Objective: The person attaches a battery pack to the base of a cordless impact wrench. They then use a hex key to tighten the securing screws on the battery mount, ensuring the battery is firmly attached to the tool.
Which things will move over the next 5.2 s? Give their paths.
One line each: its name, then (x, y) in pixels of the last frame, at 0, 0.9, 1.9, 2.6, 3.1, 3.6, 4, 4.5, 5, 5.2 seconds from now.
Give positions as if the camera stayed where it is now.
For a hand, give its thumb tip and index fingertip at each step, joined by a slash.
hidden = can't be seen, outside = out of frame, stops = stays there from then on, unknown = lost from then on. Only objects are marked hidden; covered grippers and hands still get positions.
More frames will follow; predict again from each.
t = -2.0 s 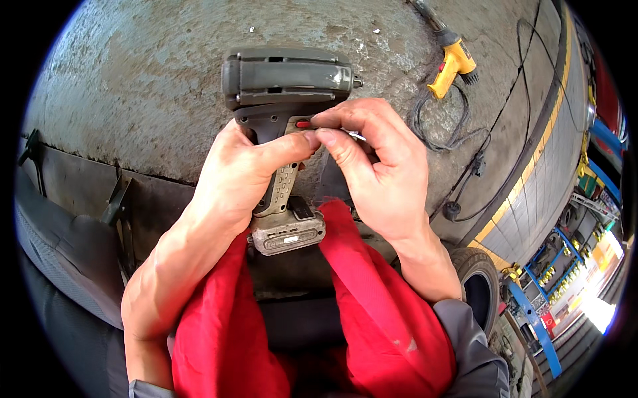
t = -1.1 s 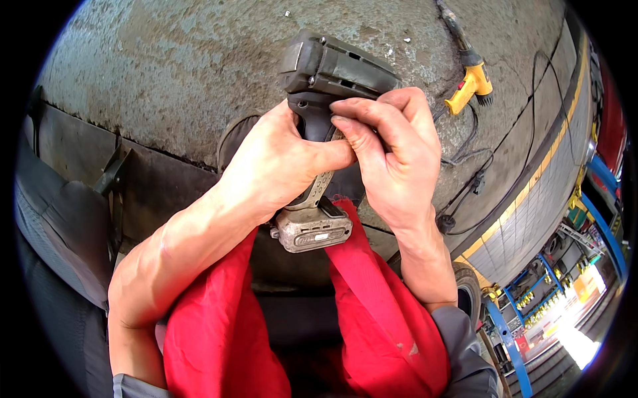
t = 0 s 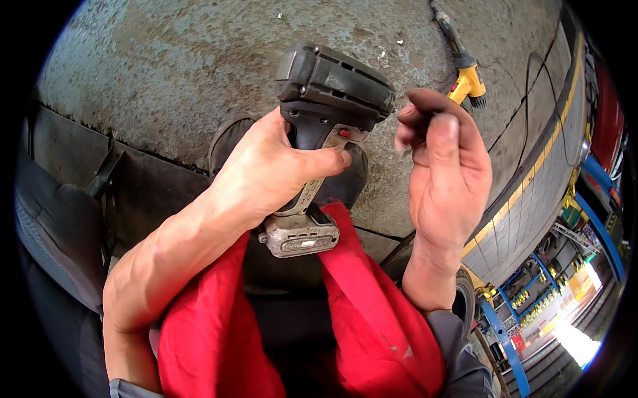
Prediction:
grey cordless impact wrench: (319, 127) (326, 132) (324, 133) (321, 130) (316, 129) (313, 129) (313, 131) (308, 130) (301, 124) (295, 119)
silver L-shaped hex key: (408, 151) (370, 133) (366, 136) (360, 146) (360, 156) (353, 147) (363, 148) (354, 144) (355, 137) (351, 133)
left hand: (345, 156)/(344, 122) (358, 162)/(357, 143) (351, 167)/(348, 134) (341, 163)/(344, 127) (340, 157)/(332, 125) (332, 158)/(325, 123) (334, 160)/(322, 128) (326, 156)/(321, 130) (327, 150)/(318, 118) (323, 147)/(315, 117)
right hand: (440, 120)/(416, 93) (438, 165)/(387, 126) (426, 169)/(377, 138) (420, 157)/(345, 154) (344, 195)/(364, 181) (404, 165)/(351, 151) (365, 165)/(376, 165) (379, 150)/(363, 147) (408, 127)/(367, 132) (407, 129)/(369, 130)

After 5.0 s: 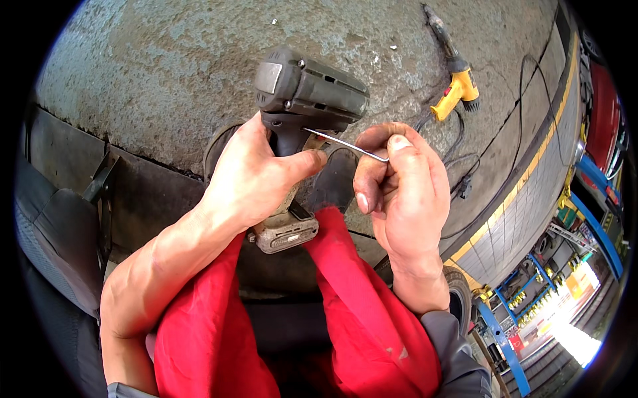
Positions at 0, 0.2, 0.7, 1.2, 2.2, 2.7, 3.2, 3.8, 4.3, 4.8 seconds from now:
grey cordless impact wrench: (293, 130) (288, 126) (291, 129) (280, 119) (275, 129) (282, 136) (277, 134) (281, 135) (279, 133) (301, 147)
silver L-shaped hex key: (346, 144) (342, 141) (342, 153) (339, 140) (344, 146) (334, 155) (346, 152) (350, 159) (351, 157) hidden
left hand: (319, 157)/(310, 124) (316, 153)/(308, 123) (315, 153)/(309, 128) (304, 135)/(292, 111) (293, 148)/(288, 121) (301, 157)/(295, 138) (295, 155)/(289, 130) (302, 157)/(295, 129) (298, 153)/(292, 125) (320, 168)/(315, 147)
right hand: (399, 133)/(358, 139) (397, 135)/(360, 137) (348, 162)/(367, 148) (345, 162)/(357, 172) (358, 153)/(340, 178) (325, 185)/(331, 161) (339, 165)/(357, 160) (340, 167)/(361, 176) (350, 166)/(368, 174) (396, 132)/(406, 138)

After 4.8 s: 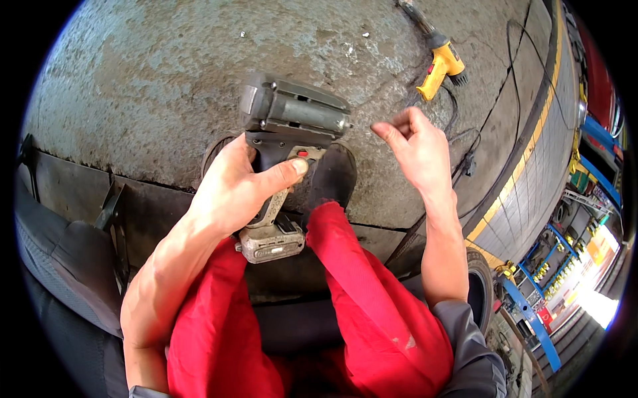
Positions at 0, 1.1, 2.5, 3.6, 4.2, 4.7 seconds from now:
grey cordless impact wrench: (282, 149) (315, 180) (134, 77) (150, 110) (153, 135) (177, 140)
left hand: (302, 167)/(297, 147) (313, 208)/(303, 204) (67, 106)/(184, 91) (277, 182)/(206, 90) (261, 179)/(222, 104) (282, 189)/(235, 104)
right hand: (378, 119)/(392, 124) (315, 141)/(305, 125) (249, 304)/(280, 119) (330, 206)/(288, 147) (311, 238)/(306, 182) (317, 235)/(318, 195)

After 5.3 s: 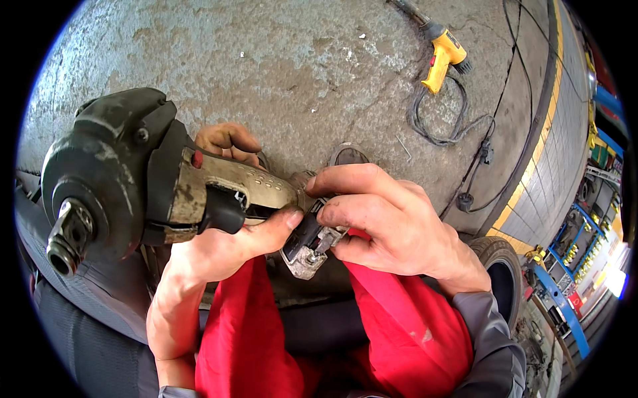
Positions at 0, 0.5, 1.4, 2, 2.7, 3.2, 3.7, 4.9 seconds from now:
grey cordless impact wrench: (194, 189) (207, 194) (201, 181) (255, 146) (301, 177) (318, 166) (362, 160) (357, 147)
left hand: (293, 218)/(252, 146) (298, 227)/(262, 151) (293, 225)/(256, 148) (259, 164)/(297, 158) (314, 210)/(313, 212) (331, 206)/(320, 179) (359, 198)/(355, 163) (316, 211)/(337, 183)
right hand: (335, 236)/(322, 210) (331, 246)/(322, 223) (317, 257)/(315, 217) (315, 212)/(297, 156) (327, 237)/(331, 212) (350, 231)/(351, 207) (375, 193)/(372, 168) (347, 176)/(345, 157)

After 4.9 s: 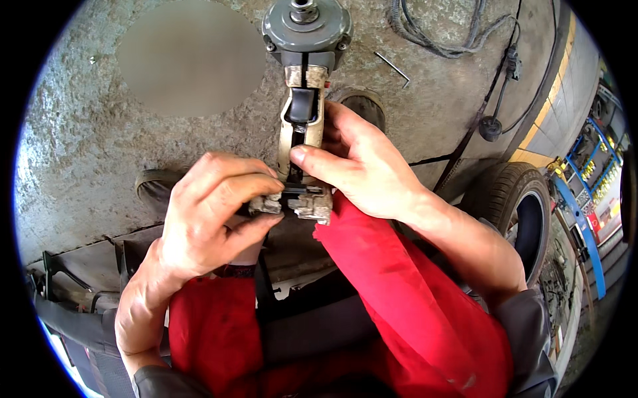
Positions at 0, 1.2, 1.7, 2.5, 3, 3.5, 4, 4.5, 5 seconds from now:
grey cordless impact wrench: (303, 98) (308, 107) (318, 126) (319, 129) (325, 127) (315, 132) (326, 136) (345, 134) (343, 135)
left hand: (267, 220)/(276, 182) (350, 220)/(360, 177) (366, 205)/(360, 181) (368, 201)/(351, 187) (356, 212)/(355, 180) (347, 215)/(354, 181) (354, 213)/(355, 181) (359, 213)/(358, 178) (356, 210)/(360, 175)
right hand: (296, 155)/(292, 116) (356, 167)/(346, 108) (383, 218)/(380, 170) (382, 215)/(381, 175) (383, 212)/(379, 167) (384, 212)/(386, 173) (394, 213)/(385, 176) (394, 205)/(387, 171) (390, 211)/(383, 176)

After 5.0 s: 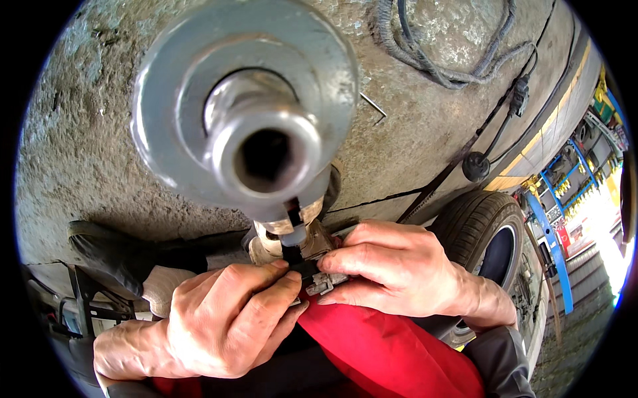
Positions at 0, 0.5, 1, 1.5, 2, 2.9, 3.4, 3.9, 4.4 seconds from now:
grey cordless impact wrench: (277, 199) (285, 193) (284, 192) (218, 184) (148, 179) (135, 194) (135, 195) (138, 196) (150, 191)
left hand: (287, 300)/(290, 272) (290, 299)/(290, 274) (290, 297)/(292, 272) (253, 296)/(255, 272) (170, 296)/(176, 271) (97, 270)/(83, 231) (94, 267)/(87, 233) (93, 268)/(96, 235) (95, 264)/(100, 236)
right hand: (331, 301)/(325, 264) (329, 300)/(326, 265) (328, 295)/(332, 266) (313, 310)/(300, 259) (220, 341)/(192, 304) (148, 303)/(119, 270) (144, 295)/(115, 268) (141, 288)/(105, 249) (141, 285)/(106, 250)

